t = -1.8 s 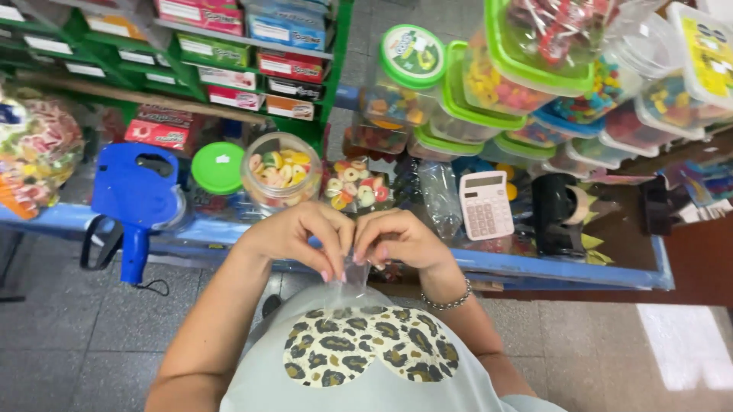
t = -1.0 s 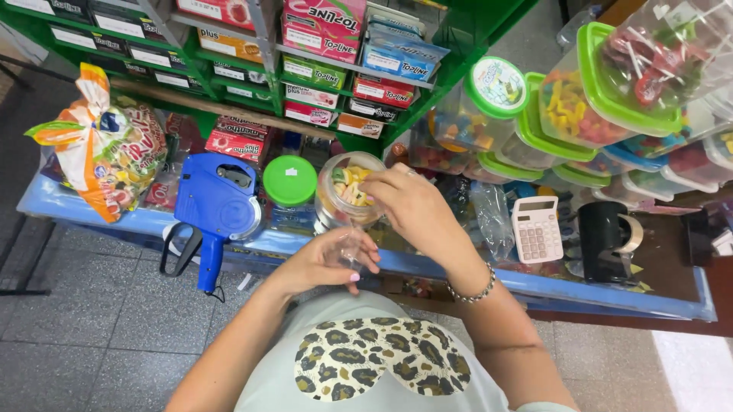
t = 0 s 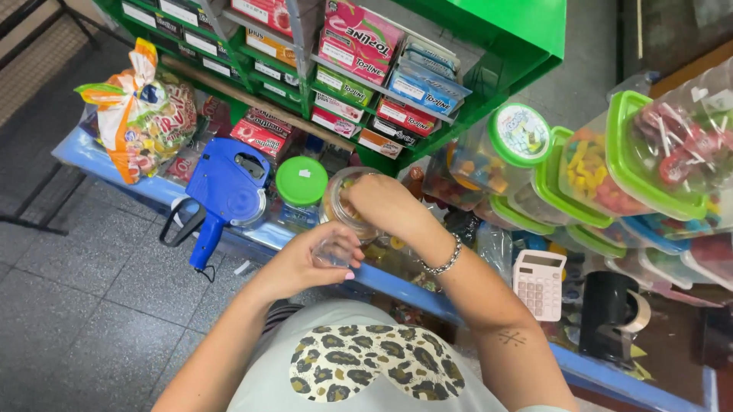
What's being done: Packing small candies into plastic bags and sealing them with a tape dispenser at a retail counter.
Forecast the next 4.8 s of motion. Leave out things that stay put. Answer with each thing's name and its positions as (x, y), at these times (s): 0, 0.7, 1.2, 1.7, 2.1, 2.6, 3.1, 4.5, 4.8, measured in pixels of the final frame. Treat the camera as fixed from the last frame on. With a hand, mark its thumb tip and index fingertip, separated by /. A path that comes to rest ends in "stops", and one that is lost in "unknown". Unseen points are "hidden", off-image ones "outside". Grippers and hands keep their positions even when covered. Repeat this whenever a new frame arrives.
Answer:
small clear plastic candy bag: (332, 252) (332, 239) (297, 221) (290, 216) (286, 218) (290, 219) (297, 219) (296, 207) (297, 203)
yellow ring candy: hidden (328, 241) (296, 225) (293, 220) (288, 222) (291, 223) (298, 221) (303, 207) (305, 205)
left hand: (352, 276)/(360, 243) (351, 262)/(360, 224) (307, 248)/(321, 202) (302, 246)/(316, 198) (298, 246)/(313, 202) (302, 250)/(313, 207) (309, 244)/(323, 199) (306, 222)/(315, 196) (308, 224)/(321, 189)
right hand: (359, 202)/(356, 206) (351, 231)/(347, 229) (367, 193)/(363, 199) (354, 194)/(356, 204) (362, 200)/(361, 198) (357, 193)/(359, 197) (356, 178)/(348, 179) (375, 200)/(378, 207) (367, 207)/(376, 208)

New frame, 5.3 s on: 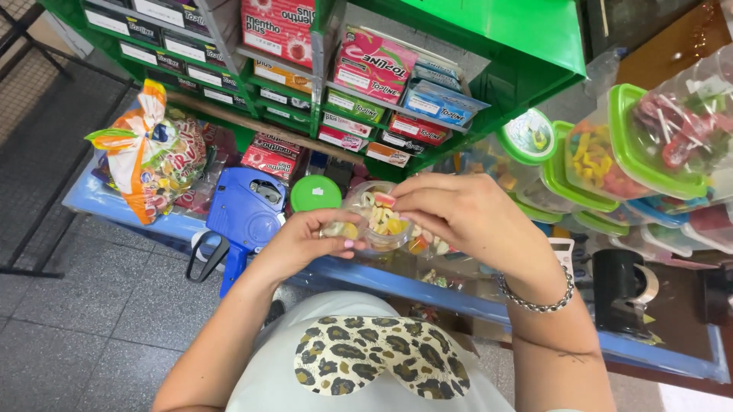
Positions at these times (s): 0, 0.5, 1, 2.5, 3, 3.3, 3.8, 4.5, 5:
small clear plastic candy bag: (341, 231) (360, 241) (305, 219) (320, 233) (320, 234) (322, 232) (341, 239) (304, 243) (288, 257)
yellow ring candy: (349, 231) hidden hidden (324, 242) (326, 243) (326, 242) (349, 247) (311, 250) (297, 263)
red ring candy: (385, 199) (374, 242) (309, 216) (320, 228) (321, 231) (323, 231) (348, 234) (305, 239) (289, 254)
left hand: (352, 247)/(362, 219) (363, 264)/(380, 231) (310, 233)/(323, 211) (320, 257)/(337, 222) (319, 256)/(336, 221) (321, 257)/(336, 224) (345, 261)/(363, 224) (307, 263)/(322, 231) (293, 277)/(304, 240)
right hand: (398, 212)/(394, 213) (389, 230)/(390, 232) (375, 230)/(366, 220) (399, 199)/(390, 185) (373, 221)/(378, 220) (379, 208)/(383, 198) (399, 206)/(388, 206) (386, 220)/(373, 222) (407, 195)/(397, 192)

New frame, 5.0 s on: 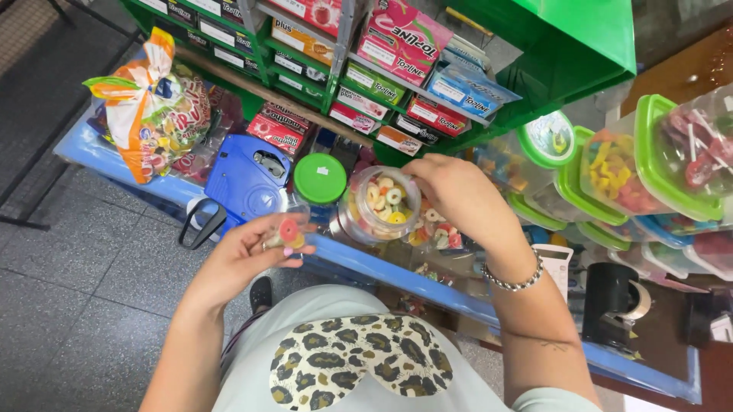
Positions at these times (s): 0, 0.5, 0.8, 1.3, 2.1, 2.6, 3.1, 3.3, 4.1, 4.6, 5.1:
small clear plastic candy bag: (287, 232) (308, 220) (312, 219) (329, 213) (334, 217) (365, 209) (374, 202) (379, 200) (385, 214) (325, 195) (310, 201)
yellow ring candy: (295, 240) (312, 229) (317, 228) (333, 223) (339, 227) hidden hidden hidden hidden hidden hidden
red ring candy: (289, 230) (308, 218) (314, 215) (331, 210) (337, 213) (369, 209) (374, 199) (382, 198) hidden hidden hidden
orange ring candy: hidden hidden hidden hidden (403, 188) (414, 177) (435, 169) (434, 169) (379, 218) (316, 194) (305, 205)
left hand: (290, 254)/(305, 218) (308, 242)/(323, 206) (312, 239)/(330, 207) (327, 236)/(349, 204) (331, 238)/(354, 207) (363, 228)/(381, 202) (369, 217)/(384, 207) (375, 218)/(390, 198) (379, 232)/(397, 205) (322, 198)/(341, 188) (312, 218)/(321, 193)
right hand: (416, 183)/(407, 179) (384, 195)/(384, 201) (389, 197)/(388, 197) (397, 186)/(389, 180) (398, 200)/(403, 184) (400, 184)/(408, 171) (433, 169)/(435, 157) (433, 175)/(430, 155) (391, 223)/(394, 205) (398, 184)/(398, 187) (375, 220)/(366, 207)

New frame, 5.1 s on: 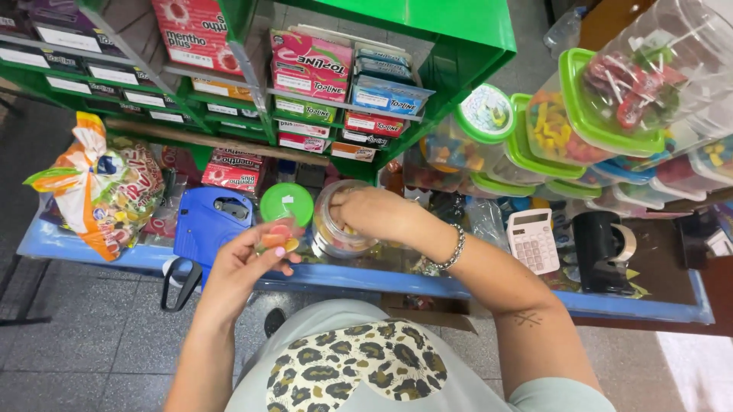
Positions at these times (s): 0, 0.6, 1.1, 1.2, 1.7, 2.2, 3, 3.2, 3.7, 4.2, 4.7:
small clear plastic candy bag: (278, 235) (279, 229) (283, 237) (285, 240) (300, 240) (339, 236) (342, 237) (342, 234) (339, 231) (337, 224) (334, 228)
orange ring candy: (274, 239) (279, 227) (280, 241) (281, 243) (297, 241) hidden hidden hidden hidden hidden hidden
left hand: (283, 251)/(287, 223) (278, 253)/(293, 210) (277, 262)/(294, 224) (279, 263)/(294, 226) (303, 259)/(312, 224) (340, 245)/(348, 211) (345, 242)/(347, 216) (338, 238)/(342, 207) (326, 211)/(342, 202) (311, 202)/(324, 192) (315, 204)/(325, 196)
right hand: (354, 232)/(341, 222) (352, 203)/(351, 205) (339, 210)/(342, 211) (342, 211)/(346, 213) (358, 195)/(355, 192) (353, 224)/(363, 222) (366, 238)/(369, 237) (367, 223)/(366, 225) (366, 220)/(366, 223) (368, 196)/(362, 164) (367, 232)/(362, 217)

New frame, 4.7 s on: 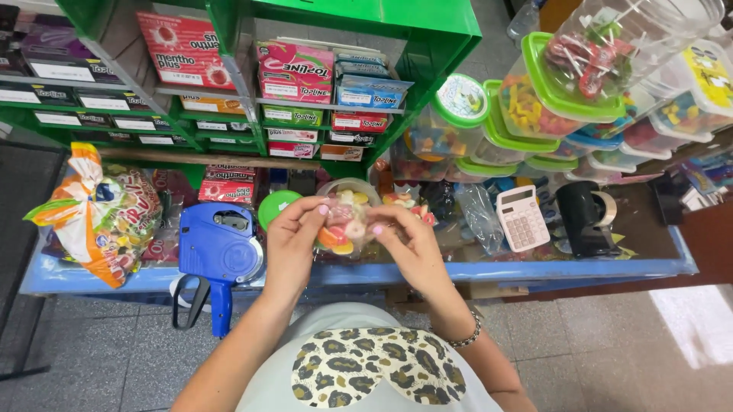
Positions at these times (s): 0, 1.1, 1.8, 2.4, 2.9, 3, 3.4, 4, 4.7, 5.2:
small clear plastic candy bag: (342, 228) (419, 244) (515, 248) (531, 241) (536, 238) (536, 239) (557, 252) (595, 269) stops
left hand: (322, 208)/(330, 199) (410, 240)/(407, 230) (500, 244)/(499, 235) (511, 228)/(511, 220) (533, 238)/(529, 230) (535, 240)/(531, 232) (555, 253)/(553, 243) (598, 272)/(603, 265) stops
right hand: (373, 227)/(367, 214) (433, 245)/(435, 231) (528, 236)/(525, 228) (548, 233)/(546, 237) (647, 223)/(621, 215) (661, 233)/(646, 230) (615, 239)/(611, 244) (628, 246)/(628, 254) (615, 253)/(613, 259) (615, 252)/(615, 259)

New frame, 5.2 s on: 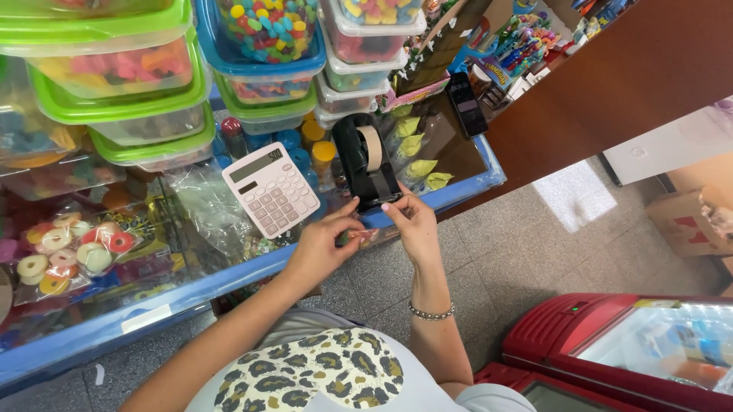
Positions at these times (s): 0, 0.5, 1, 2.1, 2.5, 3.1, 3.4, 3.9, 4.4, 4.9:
small clear plastic candy bag: (360, 237) (348, 232) (278, 236) (136, 270) (123, 265) (105, 283) (105, 310) (115, 310) (67, 259) (106, 263)
left hand: (361, 240)/(365, 232) (343, 238)/(344, 228) (267, 241)/(267, 224) (147, 288)/(135, 254) (112, 269)/(112, 251) (106, 286)/(115, 262) (111, 320)/(107, 303) (55, 392)/(60, 374) (42, 364)/(24, 334) (94, 334)/(54, 298)
right hand: (383, 205)/(389, 212) (415, 219)/(414, 215) (291, 254)/(310, 207) (153, 284)/(163, 241) (152, 277)/(170, 237) (121, 318)/(144, 235) (212, 249)/(206, 237) (123, 301)/(120, 279) (93, 269)/(74, 245) (140, 287)/(121, 268)

